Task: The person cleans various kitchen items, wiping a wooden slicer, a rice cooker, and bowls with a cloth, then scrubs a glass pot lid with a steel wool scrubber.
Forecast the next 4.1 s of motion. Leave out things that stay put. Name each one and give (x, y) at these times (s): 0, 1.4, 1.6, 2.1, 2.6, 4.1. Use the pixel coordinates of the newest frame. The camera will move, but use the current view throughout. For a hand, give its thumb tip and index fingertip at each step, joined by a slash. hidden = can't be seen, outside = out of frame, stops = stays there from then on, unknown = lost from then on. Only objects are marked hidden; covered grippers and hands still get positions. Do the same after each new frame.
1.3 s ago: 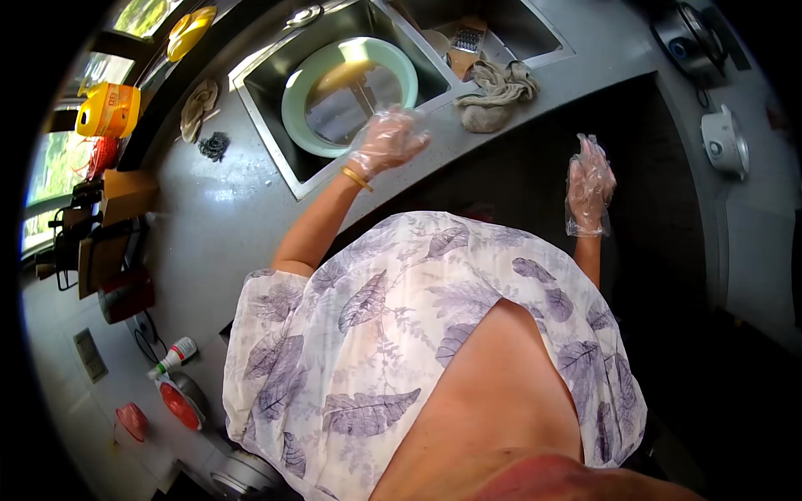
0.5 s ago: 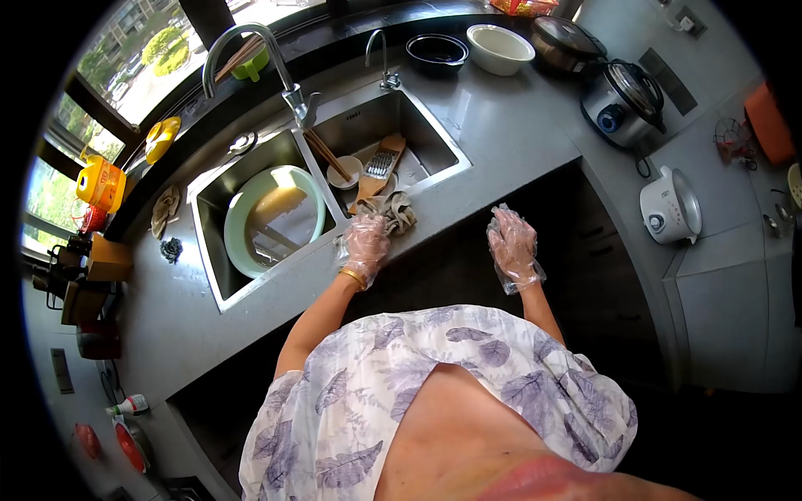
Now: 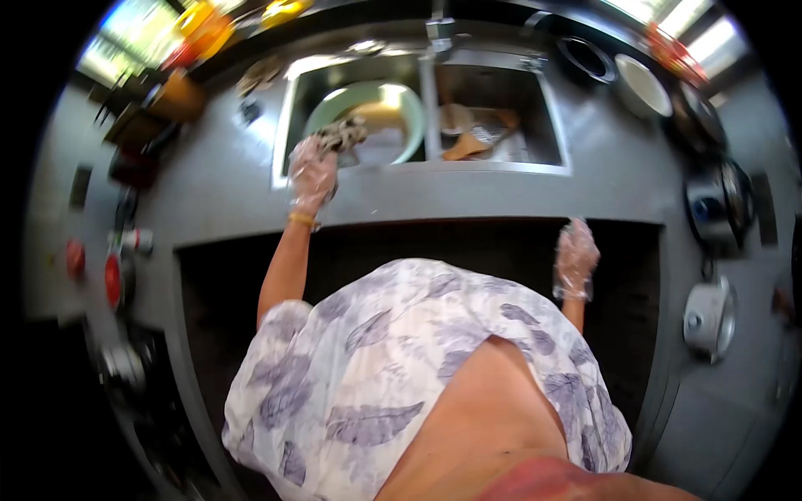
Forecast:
gray-brown rag: (341, 134) (269, 191) stops
cream dishcloth: (258, 75) (258, 75) (262, 25) (444, 37) (633, 274) (665, 164)
wooden slicer with metal blade: (481, 135) (481, 135) (481, 135) (481, 135) (481, 135) (572, 134)
left hand: (329, 152)/(322, 143) (267, 92)/(263, 96) (275, 87)/(270, 92) (422, 48)/(436, 40) (663, 267)/(665, 262) (531, 171)/(521, 159)
right hand: (565, 233)/(575, 218) (588, 247)/(601, 246) (597, 251)/(612, 249) (560, 163)/(532, 158) (676, 281)/(652, 262) (676, 160)/(674, 151)

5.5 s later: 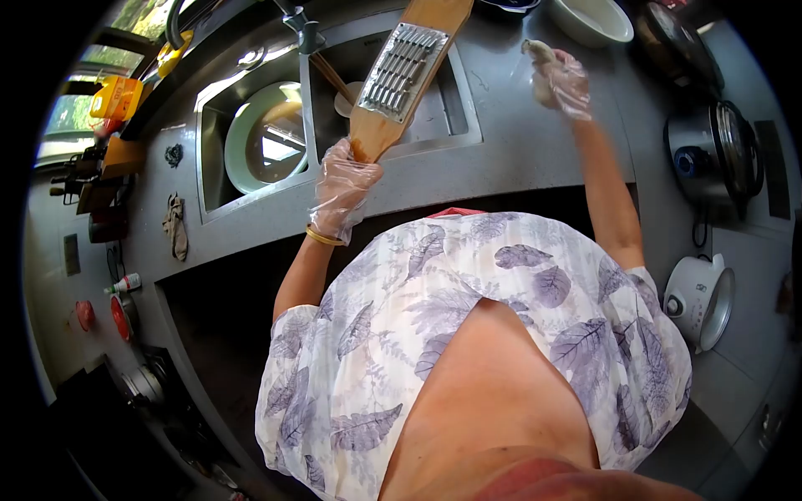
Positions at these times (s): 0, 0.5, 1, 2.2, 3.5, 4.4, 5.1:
cream dishcloth: (543, 73) (381, 94) hidden (542, 59) (522, 163) (659, 278) (627, 282)
wooden slicer with metal blade: (402, 70) (334, 31) (422, 12) (536, 20) (677, 136) (618, 294) (599, 327)
left hand: (375, 163)/(364, 157) (367, 125)/(371, 108) (443, 114)/(433, 90) (536, 118)/(572, 102) (534, 160)/(536, 153) (649, 284)/(662, 282) (627, 285)/(634, 280)
right hand: (534, 60)/(545, 52) (386, 149)/(387, 120) (409, 85)/(401, 73) (510, 118)/(509, 94) (674, 180)/(642, 149) (625, 359)/(648, 348) (615, 393)/(634, 384)

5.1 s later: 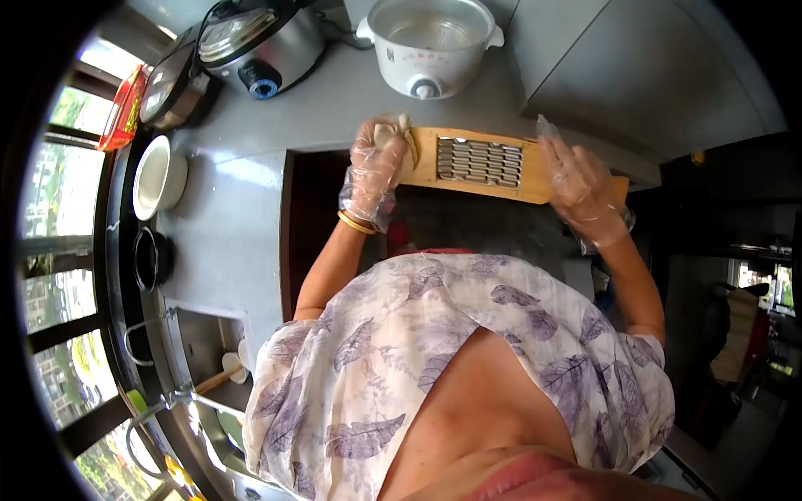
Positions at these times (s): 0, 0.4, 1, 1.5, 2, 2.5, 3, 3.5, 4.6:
cream dishcloth: (397, 138) (398, 126) (359, 134) (315, 116) (316, 111) (333, 107) (327, 110) (323, 119) (370, 24)
wooden slicer with metal blade: (479, 163) (478, 117) (544, 49) outside (515, 22) (511, 15) (517, 6) (512, 9) (510, 17)
white rice cooker: (430, 44) (430, 44) (430, 44) (430, 44) (430, 44) (430, 44) (430, 44) (430, 44) (424, 18)
left hand: (402, 137)/(397, 125) (394, 113)/(394, 108) (352, 119)/(365, 117) (293, 118)/(324, 96) (302, 106)/(320, 98) (317, 102)/(334, 91) (310, 106)/(327, 94) (306, 111)/(321, 107) (366, 21)/(374, 14)
right hand: (562, 168)/(549, 137) (589, 175)/(638, 147) (585, 10)/(597, 16) outside outside outside (511, 3)/(519, 10) outside/(514, 13) (488, 30)/(505, 29)

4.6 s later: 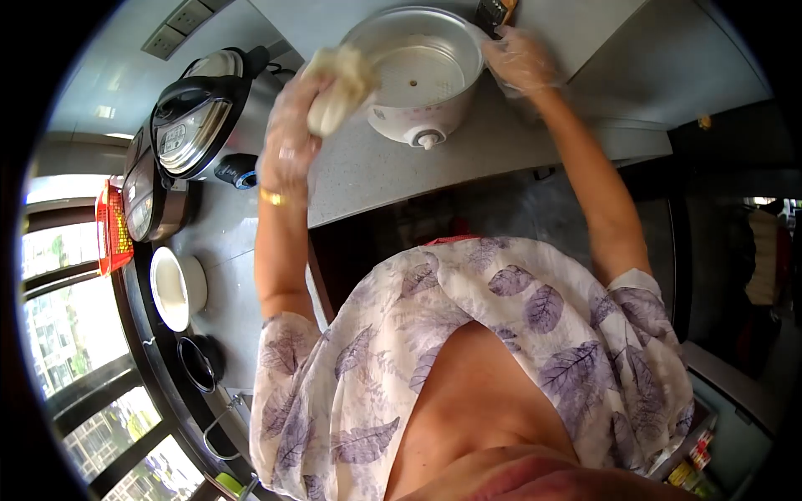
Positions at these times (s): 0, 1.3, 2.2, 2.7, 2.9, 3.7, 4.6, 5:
cream dishcloth: (338, 88) (428, 42) (409, 41) (433, 38) (408, 35) hidden (331, 191) (364, 245)
left hand: (332, 89)/(337, 69) (432, 35)/(425, 35) (414, 36)/(405, 39) (427, 35)/(431, 32) (416, 36)/(413, 37) (385, 32)/(381, 35) (331, 197)/(324, 179) (362, 238)/(368, 235)
right hand: (480, 42)/(496, 32) (457, 49)/(462, 39) (466, 49)/(476, 53) (461, 44)/(472, 46) (461, 52)/(471, 52) (462, 50)/(471, 44) (464, 43)/(468, 46) (464, 39)/(465, 39)

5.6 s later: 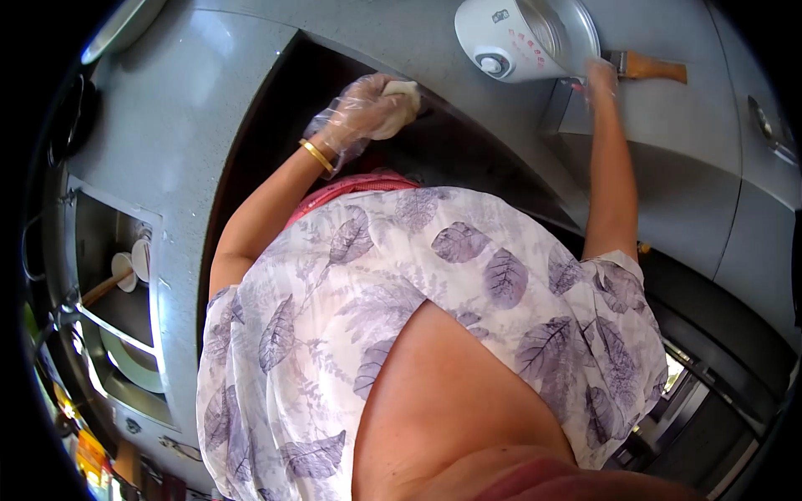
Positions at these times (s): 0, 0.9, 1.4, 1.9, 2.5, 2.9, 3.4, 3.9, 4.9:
cream dishcloth: (399, 106) (349, 42) (400, 49) (398, 55) (366, 69) (353, 49) (361, 59) (395, 65) (355, 58)
white rice cooker: (526, 36) outside outside outside outside outside stops
left hand: (400, 98)/(407, 87) (361, 36)/(357, 28) (382, 28)/(377, 35) (381, 34)/(374, 43) (358, 45)/(357, 47) (370, 30)/(366, 29) (380, 35)/(362, 35) (397, 47)/(378, 39) (363, 52)/(367, 38)
right hand: (586, 58)/(582, 60) outside outside outside/(499, 0) outside outside/(512, 2) outside/(515, 3) outside/(507, 4) outside

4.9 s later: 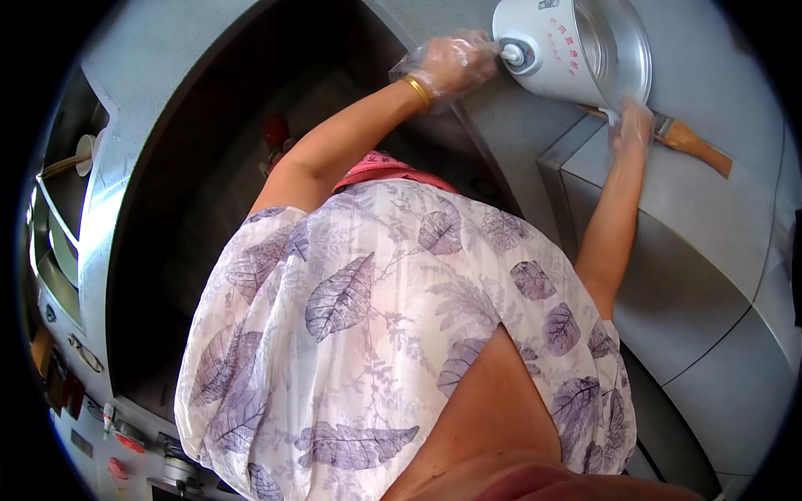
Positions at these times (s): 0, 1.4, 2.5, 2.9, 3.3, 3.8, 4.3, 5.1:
cream dishcloth: (477, 60) outside (244, 24) (206, 11) (183, 48) (54, 198) hidden (115, 125)
white rice cooker: (571, 50) (701, 118) (701, 118) hidden hidden hidden hidden hidden
large white bowl: hidden hidden hidden hidden hidden (188, 4) (118, 73) (152, 11)
left hand: (490, 61)/(499, 51) (171, 9)/outside (227, 58)/(224, 38) (191, 15)/(195, 13) (144, 76)/(145, 69) unknown

